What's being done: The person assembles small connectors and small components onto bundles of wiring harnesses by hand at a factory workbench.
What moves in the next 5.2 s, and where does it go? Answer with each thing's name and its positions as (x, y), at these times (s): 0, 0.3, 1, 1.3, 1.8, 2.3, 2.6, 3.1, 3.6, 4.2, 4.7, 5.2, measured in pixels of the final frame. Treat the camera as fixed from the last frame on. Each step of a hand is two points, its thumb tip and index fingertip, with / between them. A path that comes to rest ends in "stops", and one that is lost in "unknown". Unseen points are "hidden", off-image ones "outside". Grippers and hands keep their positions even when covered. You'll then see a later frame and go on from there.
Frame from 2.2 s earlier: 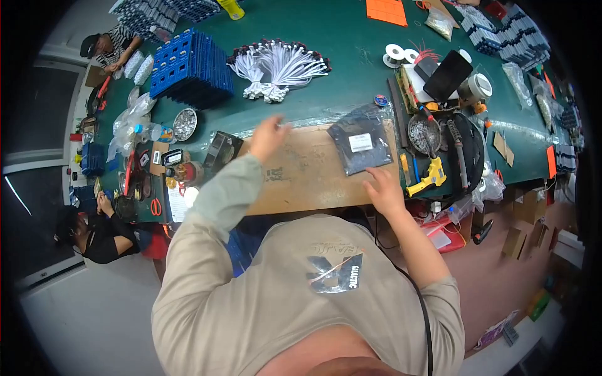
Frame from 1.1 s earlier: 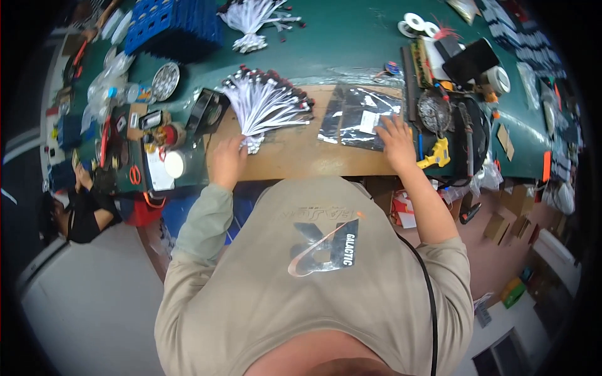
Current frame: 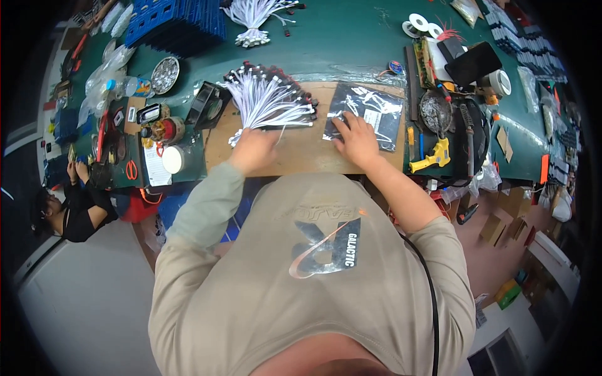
bundle of white wires with red and black connectors: (263, 102) (264, 100) (264, 100) (264, 100) (270, 106) (271, 120) (284, 117) (290, 151) (290, 137) (306, 140) stops
silver anti-static bag with white label: (365, 115) (366, 116) (367, 116) (366, 116) (372, 118) (373, 115) (374, 116) (373, 117) (375, 117) (376, 118) (368, 123) (349, 88)
left hand: (274, 149)/(272, 144) (277, 158)/(282, 152) (287, 131)/(291, 123) (277, 130)/(274, 116) (259, 148)/(250, 122) (257, 116)/(247, 109) (272, 101)/(270, 92) (283, 143)/(285, 135) (280, 115)/(275, 107) (373, 94)/(374, 83) (369, 99)/(367, 95) (346, 63)/(346, 61)
right hand: (339, 141)/(337, 121) (337, 144)/(336, 129) (355, 128)/(355, 126) (349, 126)/(357, 109) (361, 130)/(357, 114) (366, 140)/(362, 127) (365, 140)/(363, 127) (360, 135)/(361, 127) (352, 152)/(359, 135) (356, 158)/(368, 143) (356, 157)/(361, 151) (337, 139)/(338, 127)

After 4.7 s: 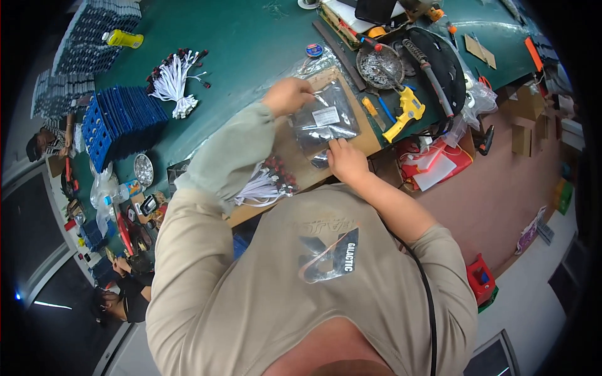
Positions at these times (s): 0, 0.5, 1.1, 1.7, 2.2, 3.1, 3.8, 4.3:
silver anti-static bag with white label: (323, 118) (288, 96) (285, 87) (290, 84) (287, 84) (286, 87) (281, 93) (280, 91)
left hand: (309, 96)/(307, 92) (269, 77)/(269, 73) (266, 69)/(265, 67) (265, 72)/(263, 64) (272, 130)/(277, 127) (257, 124)/(260, 121) (252, 133)/(258, 131) (250, 129)/(256, 126)
right hand: (330, 154)/(333, 146) (303, 149)/(298, 137) (308, 148)/(302, 136) (305, 135)/(301, 121) (295, 67)/(298, 41) (302, 75)/(305, 65) stops

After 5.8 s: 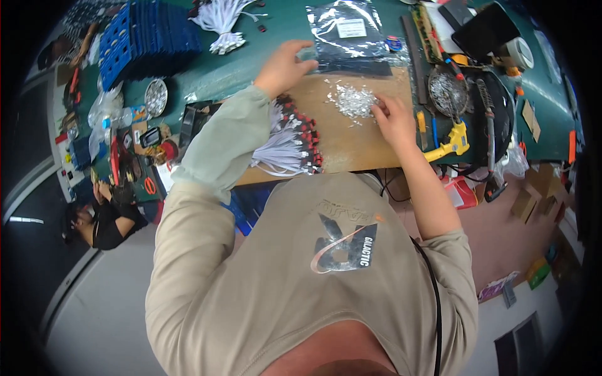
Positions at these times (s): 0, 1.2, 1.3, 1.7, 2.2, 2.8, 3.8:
bundle of white wires with red and black connectors: (287, 144) (269, 161) (268, 163) (268, 168) (262, 175) (259, 181) (257, 186)
left hand: (313, 67)/(308, 51) (257, 110)/(256, 108) (257, 111)/(260, 108) (265, 142)/(270, 144) (269, 142)/(273, 134) (278, 146)/(282, 143) (276, 146)/(282, 145)
right hand: (374, 107)/(377, 97) (369, 108)/(373, 102) (370, 107)/(373, 102) (370, 105)/(373, 100) (362, 104)/(361, 99) (293, 132)/(290, 126) (287, 136)/(285, 131)

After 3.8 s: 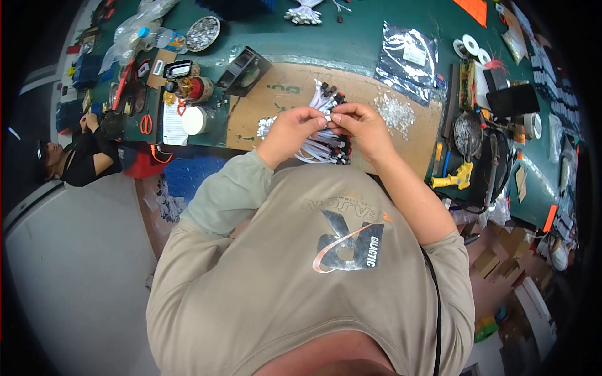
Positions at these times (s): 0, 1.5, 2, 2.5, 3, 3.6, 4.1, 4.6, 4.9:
bundle of white wires with red and black connectors: (324, 141) (327, 134) (323, 138) (320, 136) (323, 130) (328, 129) (332, 129) (329, 127) (325, 130)
left hand: (325, 122)/(327, 124) (326, 125)/(326, 127) (319, 125)/(320, 125) (317, 127)/(318, 127) (301, 118)/(302, 120) (319, 120)/(319, 120) (318, 118)/(318, 120) (309, 118)/(311, 118) (306, 116)/(306, 118)
right hand: (338, 117)/(335, 112) (338, 125)/(336, 120) (331, 123)/(327, 120) (327, 126)/(326, 121) (535, 134)/(535, 127) (524, 155)/(531, 145) (517, 154)/(524, 145) (521, 157)/(528, 148) (518, 152)/(526, 147)

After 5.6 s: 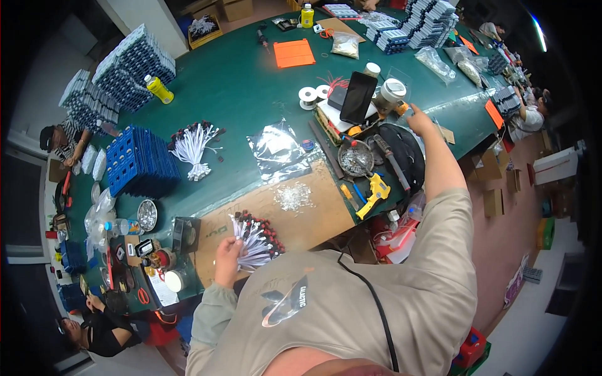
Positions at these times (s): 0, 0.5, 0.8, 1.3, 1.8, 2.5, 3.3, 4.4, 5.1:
clear labeled jar with silver lid: (372, 70) (372, 70) (372, 70) (372, 70) (372, 70) (363, 67) (318, 27) (273, 48) (404, 97)
right hand: (409, 119)/(412, 105) (404, 105)/(409, 91) (402, 99)/(406, 86) (402, 103)/(402, 92) (400, 89)/(398, 81) (369, 64)/(387, 68) (341, 44)/(340, 25) (318, 59)/(312, 34) (406, 96)/(419, 84)

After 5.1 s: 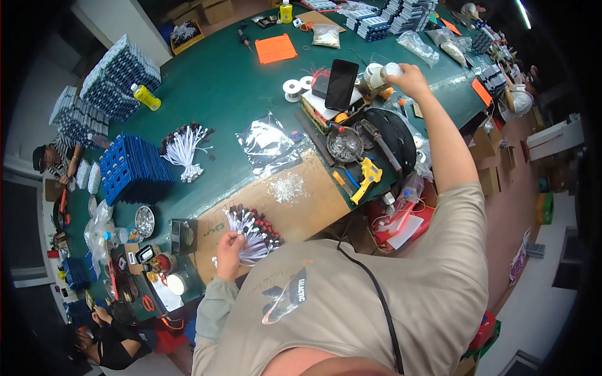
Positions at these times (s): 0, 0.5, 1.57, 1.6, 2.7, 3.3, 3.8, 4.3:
clear labeled jar with silver lid: (383, 77) (371, 88) (410, 76) (406, 80) (383, 96) (371, 87) (365, 78) (363, 93)
right hand: (388, 78)/(399, 66) (369, 88)/(383, 79) (438, 74)/(435, 81) (430, 78)/(429, 84) (380, 101)/(394, 93) (372, 81)/(380, 89) (360, 82)/(374, 68) (366, 106)/(372, 89)

